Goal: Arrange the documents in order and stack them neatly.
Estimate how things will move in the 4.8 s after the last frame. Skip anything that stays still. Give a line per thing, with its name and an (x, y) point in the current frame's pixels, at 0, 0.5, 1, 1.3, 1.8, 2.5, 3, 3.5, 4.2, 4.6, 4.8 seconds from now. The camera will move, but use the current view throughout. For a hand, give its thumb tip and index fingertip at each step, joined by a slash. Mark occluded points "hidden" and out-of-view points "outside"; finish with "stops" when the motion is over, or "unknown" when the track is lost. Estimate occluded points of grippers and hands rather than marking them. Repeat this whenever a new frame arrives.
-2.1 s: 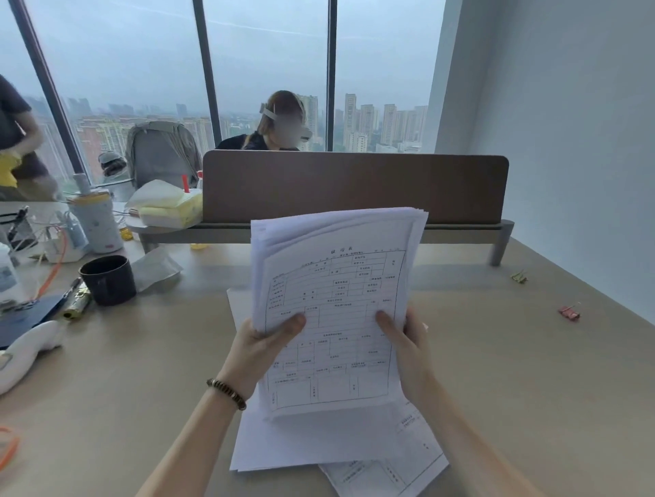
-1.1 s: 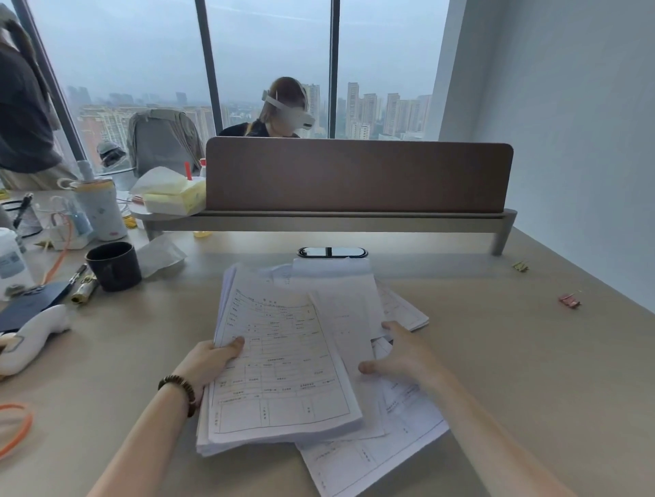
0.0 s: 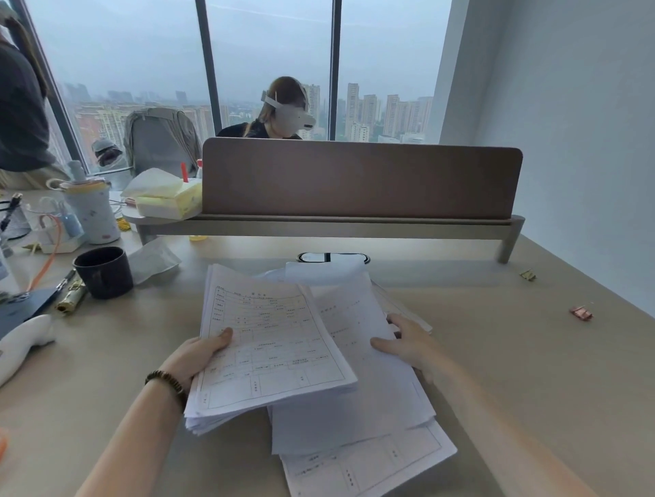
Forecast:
stack of printed paper forms: (266, 343) (267, 348) (261, 348) (258, 348) (260, 349) (257, 349) (266, 357) (264, 359) (240, 341) (267, 349) (276, 346)
bunch of loose white sheets: (363, 364) (368, 365) (371, 362) (375, 382) (358, 396) (381, 334) (404, 323) (409, 280) (356, 322) (357, 328) (367, 326)
left hand: (234, 333)/(236, 344) (236, 338)/(239, 348) (231, 338)/(238, 345) (226, 337)/(237, 346) (229, 340)/(235, 347) (225, 339)/(236, 347) (232, 344)/(234, 353) (234, 345)/(236, 355) (207, 335)/(215, 345) (232, 334)/(241, 342) (237, 325)/(251, 328)
right hand: (372, 341)/(373, 332) (385, 340)/(399, 322) (392, 333)/(391, 330) (403, 344)/(401, 341) (375, 376)/(381, 347) (395, 319)/(396, 310) (431, 306)/(424, 289) (442, 274)/(431, 266) (382, 316)/(390, 297) (374, 324)/(370, 311) (370, 324)/(368, 307)

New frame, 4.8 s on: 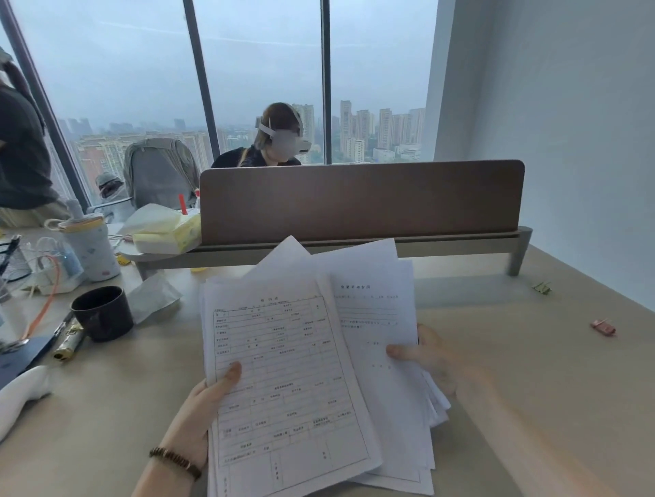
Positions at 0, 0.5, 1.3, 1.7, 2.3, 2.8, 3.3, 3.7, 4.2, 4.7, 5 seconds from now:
stack of printed paper forms: (285, 387) (330, 349) (336, 349) (353, 330) (367, 344) (365, 353) (370, 330) (372, 332) (383, 330) (378, 340) (373, 344)
left hand: (242, 367)/(256, 369) (285, 344)/(279, 322) (288, 340)/(259, 309) (303, 312)/(278, 280) (318, 326)/(315, 296) (327, 353)/(325, 327) (333, 316)/(319, 332) (335, 318)/(328, 315) (340, 295)/(335, 275) (328, 285)/(335, 276) (329, 292)/(333, 280)
right hand: (383, 356)/(379, 336) (384, 331)/(385, 311) (392, 338)/(390, 321) (406, 327)/(410, 305) (412, 317)/(423, 282) (413, 326)/(409, 297) (410, 307)/(429, 294) (412, 312)/(445, 305) (440, 251)/(509, 185) (430, 251)/(453, 209) (429, 251)/(435, 225)

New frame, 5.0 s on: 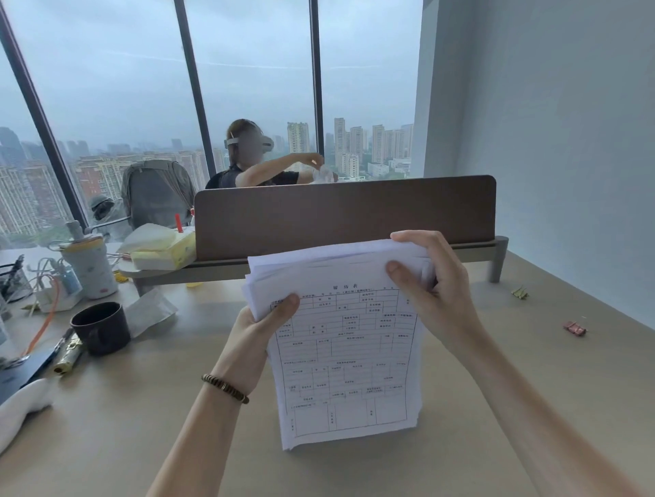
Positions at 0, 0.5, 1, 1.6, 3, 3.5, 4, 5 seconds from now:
stack of printed paper forms: (344, 343) (345, 344) (345, 328) (351, 307) (348, 352) (356, 332) (335, 344) (326, 358)
left hand: (305, 298)/(309, 288) (300, 288)/(311, 294) (310, 335)/(302, 341) (304, 364)/(308, 355) (243, 327)/(290, 345) (316, 362)/(313, 346) (275, 366)/(275, 357) (276, 380)/(276, 359)
right hand: (391, 260)/(394, 237) (373, 316)/(376, 295) (373, 308)/(375, 299) (382, 307)/(385, 291) (388, 324)/(377, 324) (399, 327)/(399, 321) (406, 348)/(407, 330) (394, 344)/(391, 327)

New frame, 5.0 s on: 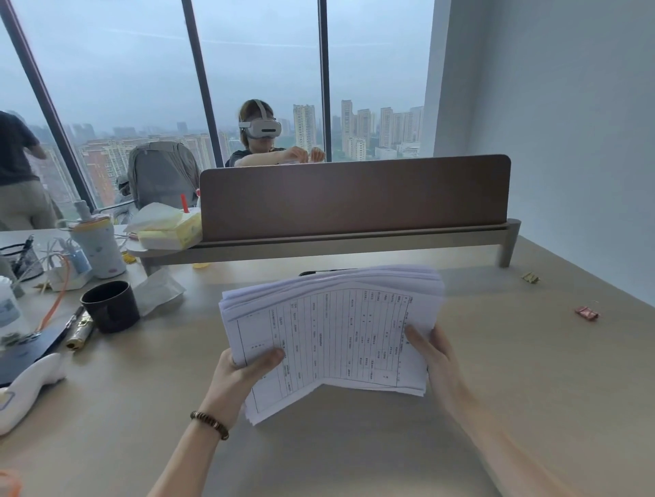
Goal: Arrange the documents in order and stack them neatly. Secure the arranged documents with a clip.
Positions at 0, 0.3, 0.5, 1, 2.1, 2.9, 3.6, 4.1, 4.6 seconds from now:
stack of printed paper forms: (333, 336) (332, 342) (330, 335) (363, 319) (362, 327) (374, 319) (362, 312) (369, 355) (427, 399)
left hand: (283, 357)/(283, 337) (280, 344)/(282, 335) (281, 337)/(284, 334) (321, 329)/(330, 318) (322, 308)/(318, 288) (342, 303)/(320, 317) (332, 309)/(328, 326) (331, 316)/(337, 320) (383, 339)/(388, 341)
right hand: (402, 323)/(399, 308) (404, 321)/(403, 311) (415, 299)/(419, 286) (406, 309)/(419, 305) (417, 282)/(412, 267) (424, 280)/(413, 270) (387, 322)/(384, 316) (411, 302)/(394, 307) (468, 318)/(460, 316)

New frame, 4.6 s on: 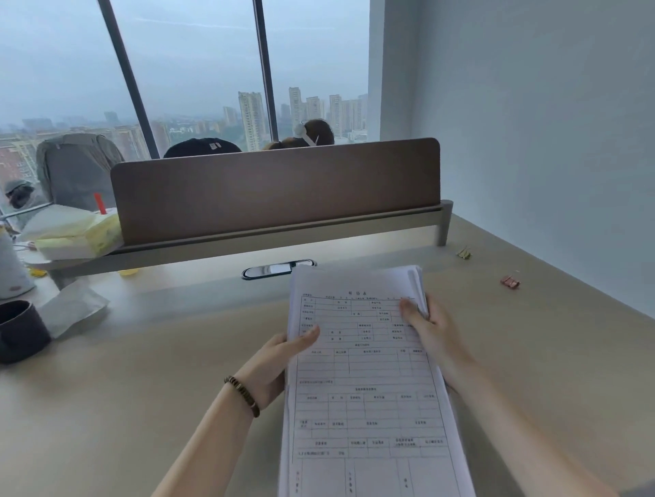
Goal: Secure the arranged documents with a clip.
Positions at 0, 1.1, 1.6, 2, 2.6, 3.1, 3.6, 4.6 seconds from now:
stack of printed paper forms: (366, 384) (423, 342) (423, 328) (422, 334) (419, 329) (418, 331) stops
pink binder clip: (510, 283) (510, 283) (503, 279) (497, 277) (393, 269) (393, 266) (394, 276) (391, 279)
left hand: (319, 331)/(328, 332) (390, 293)/(393, 300) (405, 285)/(401, 299) (392, 293)/(396, 299) (385, 278)/(394, 291) (385, 284)/(394, 292) (386, 285)/(395, 294) (393, 298)/(393, 299)
right hand: (402, 300)/(396, 299) (450, 287)/(441, 295) (504, 274)/(518, 278) (491, 269)/(495, 274) (394, 267)/(394, 267) (392, 263)/(394, 263) (394, 270)/(392, 268) (420, 252)/(416, 257)

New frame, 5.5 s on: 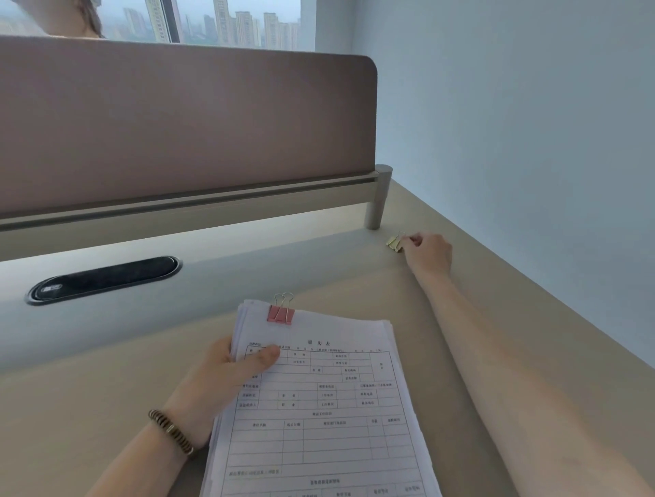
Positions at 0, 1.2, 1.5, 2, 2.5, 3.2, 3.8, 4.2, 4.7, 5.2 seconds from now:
stack of printed paper forms: (317, 418) (312, 427) (316, 430) (311, 430) (305, 437) (303, 442) (308, 445) (308, 446) (306, 434) (355, 395)
pink binder clip: (280, 315) (276, 312) (277, 311) (282, 314) (277, 318) (280, 320) (288, 324) (290, 325) (273, 310) (291, 276)
yellow binder clip: (395, 244) (328, 306) (331, 304) (346, 306) (344, 314) (351, 322) (355, 320) (353, 332) (343, 316) (356, 275)
left hand: (283, 353)/(287, 352) (277, 366)/(287, 351) (280, 365)/(285, 348) (279, 363)/(287, 349) (279, 374)/(289, 349) (278, 381)/(292, 347) (277, 367)/(289, 343) (277, 365)/(288, 343) (274, 359)/(281, 344) (277, 304)/(289, 300)
right hand: (404, 236)/(405, 242) (334, 309)/(331, 309) (339, 301)/(338, 308) (356, 299)/(353, 305) (350, 309)/(348, 314) (357, 316)/(357, 322) (360, 308)/(358, 312) (353, 315)/(353, 319) (358, 317)/(360, 304) (402, 300)/(384, 305)

